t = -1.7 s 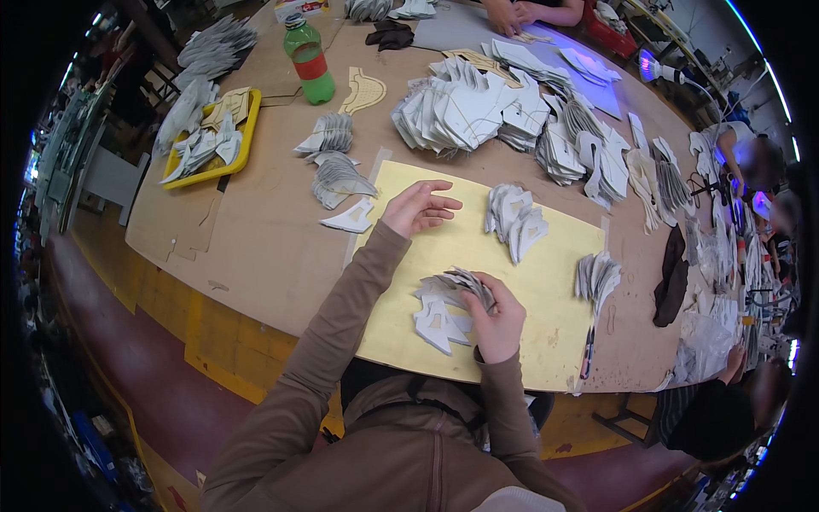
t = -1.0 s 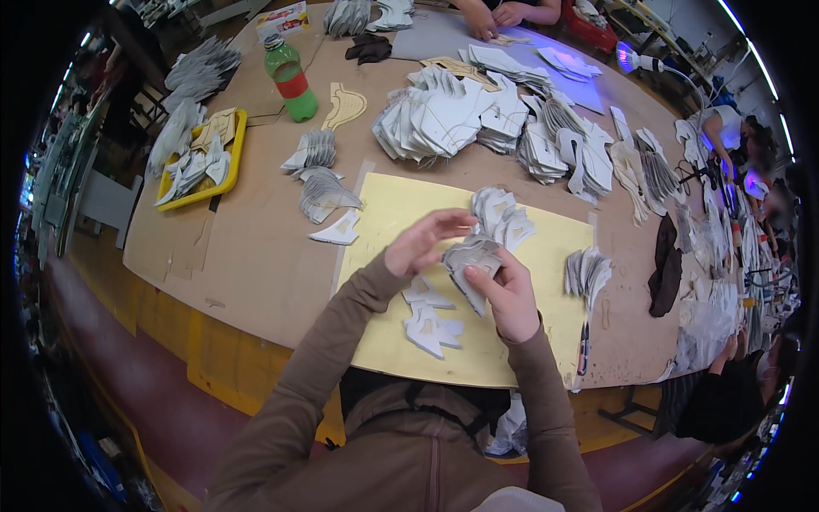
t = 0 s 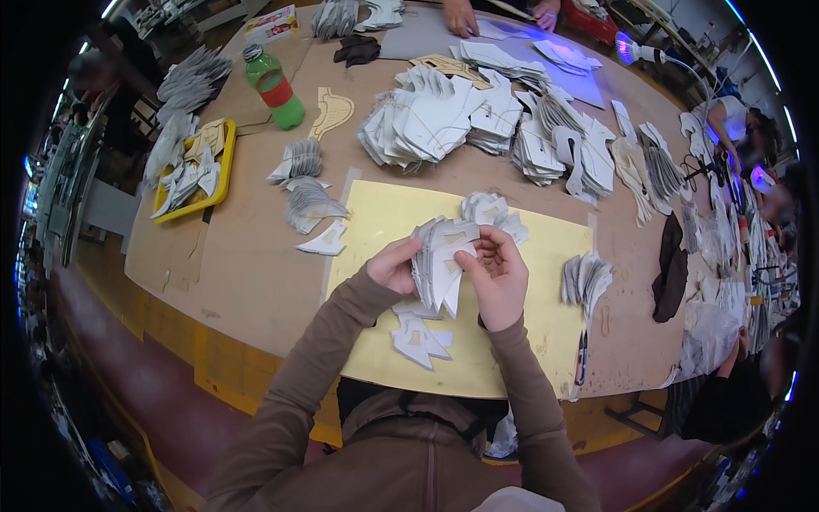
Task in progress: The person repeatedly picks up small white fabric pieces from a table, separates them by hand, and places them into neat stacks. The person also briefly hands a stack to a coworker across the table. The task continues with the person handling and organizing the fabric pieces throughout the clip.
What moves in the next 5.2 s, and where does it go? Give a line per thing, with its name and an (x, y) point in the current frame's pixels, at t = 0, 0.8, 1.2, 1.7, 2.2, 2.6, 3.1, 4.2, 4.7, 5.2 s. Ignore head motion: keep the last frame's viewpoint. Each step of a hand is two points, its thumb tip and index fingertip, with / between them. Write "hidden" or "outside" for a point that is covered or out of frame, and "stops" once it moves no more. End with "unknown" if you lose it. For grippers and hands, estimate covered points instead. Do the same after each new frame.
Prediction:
stack of white fabric pieces: (442, 260) (440, 240) (430, 242) (425, 234) (426, 232) (442, 247) (453, 256) (444, 269) (402, 224) (438, 251)
left hand: (412, 233)/(445, 231) (429, 249)/(438, 223) (437, 252)/(432, 220) (424, 246)/(418, 214) (424, 246)/(418, 212) (442, 262)/(438, 226) (452, 289)/(446, 231) (447, 302)/(456, 243) (413, 246)/(406, 192) (440, 286)/(448, 225)
right hand: (457, 258)/(473, 231) (466, 251)/(479, 224) (497, 242)/(505, 218) (578, 230)/(585, 214) (623, 269)/(621, 262) (511, 249)/(511, 238) (492, 253)/(487, 242) (528, 242)/(520, 238) (541, 232)/(539, 225) (515, 240)/(529, 217)

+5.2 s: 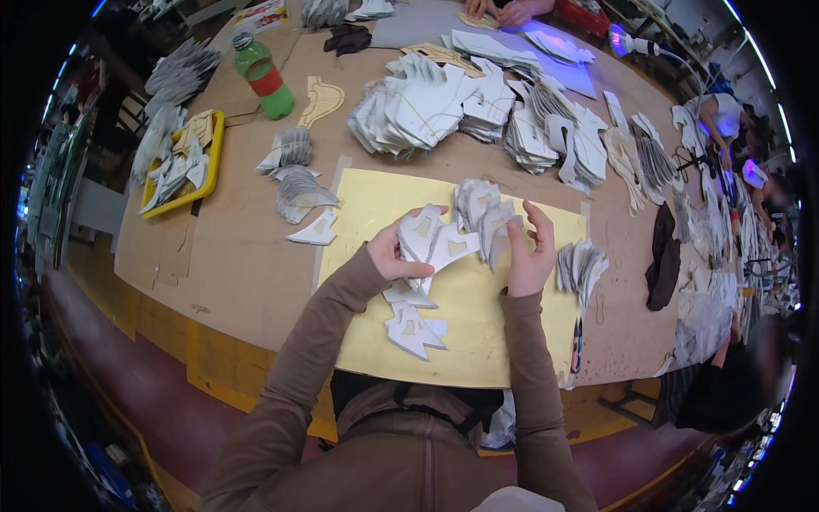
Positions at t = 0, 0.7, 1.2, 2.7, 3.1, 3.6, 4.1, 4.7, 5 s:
stack of white fabric pieces: (431, 239) (427, 243) (439, 240) (422, 249) (418, 238) (427, 256) (426, 258) (421, 236) (437, 234)
left hand: (434, 275)/(441, 213) (438, 258)/(443, 209) (443, 265)/(446, 236) (396, 203)/(436, 201) (398, 198)/(431, 194) (435, 248)/(437, 240) (412, 221)/(424, 223) (421, 223)/(424, 220) (423, 229)/(430, 221)
right hand: (508, 228)/(522, 205) (563, 236)/(577, 217) (604, 251)/(613, 240) (482, 247)/(487, 229) (493, 241)/(496, 226) (489, 245)/(492, 236) (452, 259)/(450, 246) (614, 267)/(619, 258) (601, 268)/(609, 256)

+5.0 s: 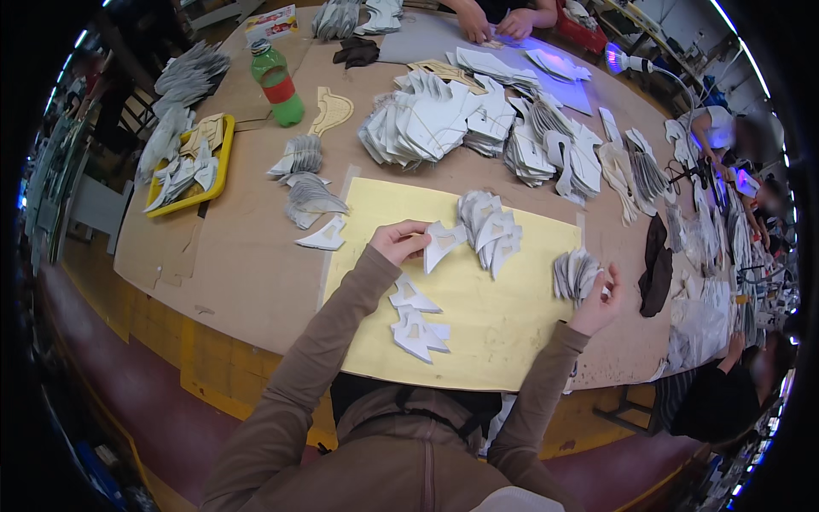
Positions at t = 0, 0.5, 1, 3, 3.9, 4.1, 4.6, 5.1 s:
small pile of white fabric pieces: (418, 328) (418, 328) (412, 336) (469, 239) (438, 220) (428, 210) (439, 227) (550, 246)
left hand: (428, 237)/(435, 230) (408, 212)/(417, 202) (400, 204)/(411, 199) (442, 266)/(445, 225) (429, 248)/(430, 215) (424, 233)/(425, 212) (432, 249)/(437, 233) (422, 242)/(435, 240)
right hand: (597, 275)/(604, 265) (506, 230)/(510, 213) (416, 347)/(407, 306) (502, 248)/(508, 232) (632, 281)/(642, 275) (571, 250)/(578, 236) (509, 243)/(524, 217) (549, 250)/(559, 235)

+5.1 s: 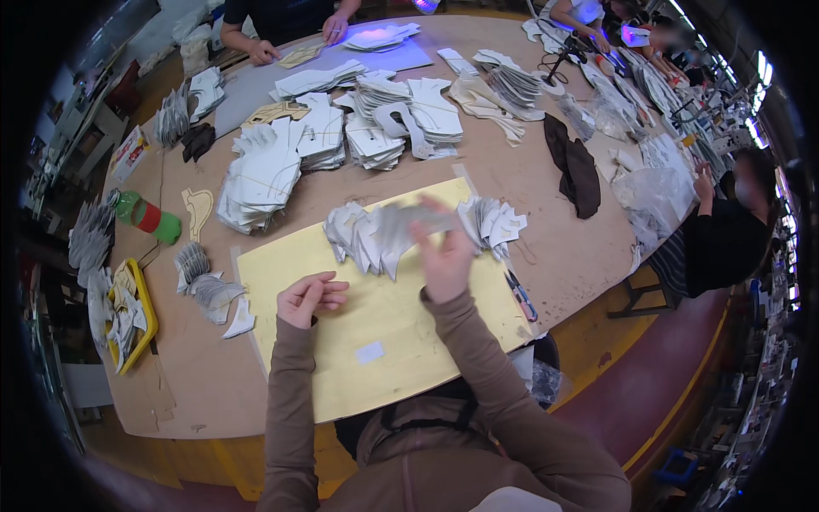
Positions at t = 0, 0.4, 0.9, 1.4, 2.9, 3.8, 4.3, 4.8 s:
small pile of white fabric pieces: (416, 223) (505, 219) hidden hidden hidden hidden hidden hidden
single white fabric piece: (239, 321) (239, 321) (239, 321) (242, 320) (357, 314) (346, 323) (350, 327) (356, 310)
left hand: (315, 282)/(328, 272) (251, 273)/(247, 254) (214, 307)/(196, 305) (249, 326)/(227, 316) (345, 303)/(345, 295) (345, 307)/(343, 302) (348, 308)/(347, 302) (343, 298)/(343, 293)
right hand: (424, 224)/(428, 204) (526, 200)/(532, 199) (491, 197)/(499, 182) (439, 220)/(438, 204) (354, 295)/(348, 286) (354, 298)/(354, 295) (358, 300)/(361, 295) (372, 287)/(368, 282)

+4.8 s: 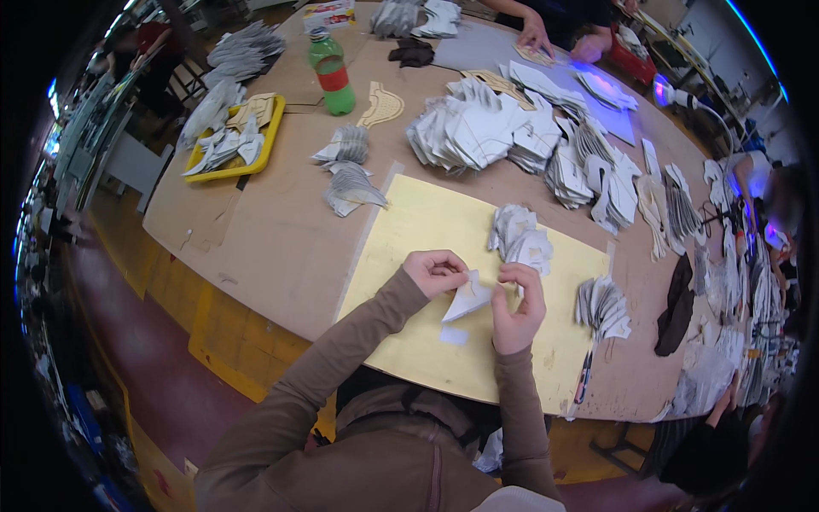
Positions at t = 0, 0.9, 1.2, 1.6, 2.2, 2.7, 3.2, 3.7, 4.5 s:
single white fabric piece: (468, 297) (462, 263) (449, 260) (442, 266) (476, 322) (627, 339) hidden hidden hidden
left hand: (462, 279)/(464, 274) (456, 246)/(456, 239) (439, 241)/(440, 235) (439, 244)/(442, 237) (474, 314)/(483, 306) (465, 393)/(486, 383) unknown
right hand: (502, 290)/(504, 284) (627, 406)/(650, 390) (626, 461)/(642, 449) (636, 450)/(648, 441) (601, 424)/(620, 412) (621, 343)/(630, 331) (602, 361)/(610, 356) (602, 355)/(605, 354) (630, 324)/(641, 315)

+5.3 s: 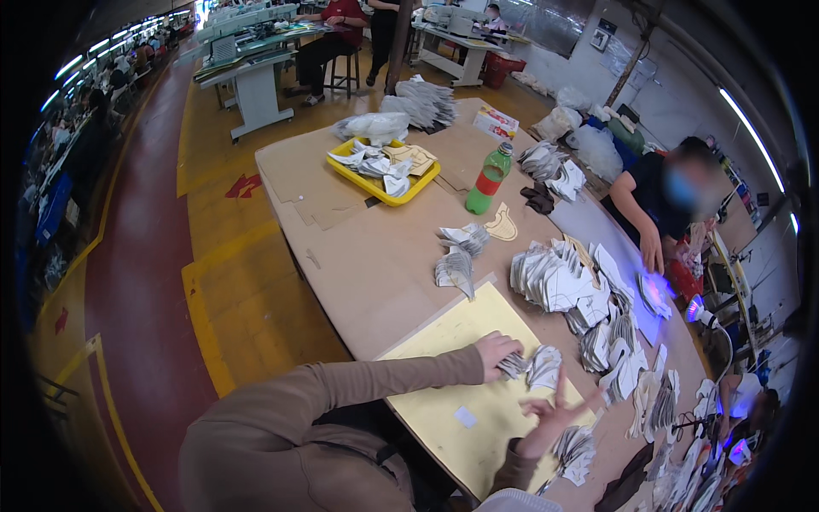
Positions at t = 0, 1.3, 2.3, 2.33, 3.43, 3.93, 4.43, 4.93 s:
stack of white fabric pieces: (513, 365) (494, 338) (483, 392) (485, 389) (488, 385) (499, 385) (546, 399) (534, 397)
left hand: (501, 372)/(522, 356) (495, 352)/(499, 319) (479, 399)/(494, 385) (480, 398)/(494, 385) (480, 393)/(499, 365) (488, 380)/(510, 338) (541, 385)/(549, 340) (532, 371)/(558, 345)
right hand: (556, 403)/(591, 384) (515, 396)/(537, 384) (518, 389)/(520, 392) (521, 391)/(522, 395) (475, 390)/(523, 360) (504, 398)/(514, 379) (554, 407)/(562, 398) (543, 403)/(550, 390)

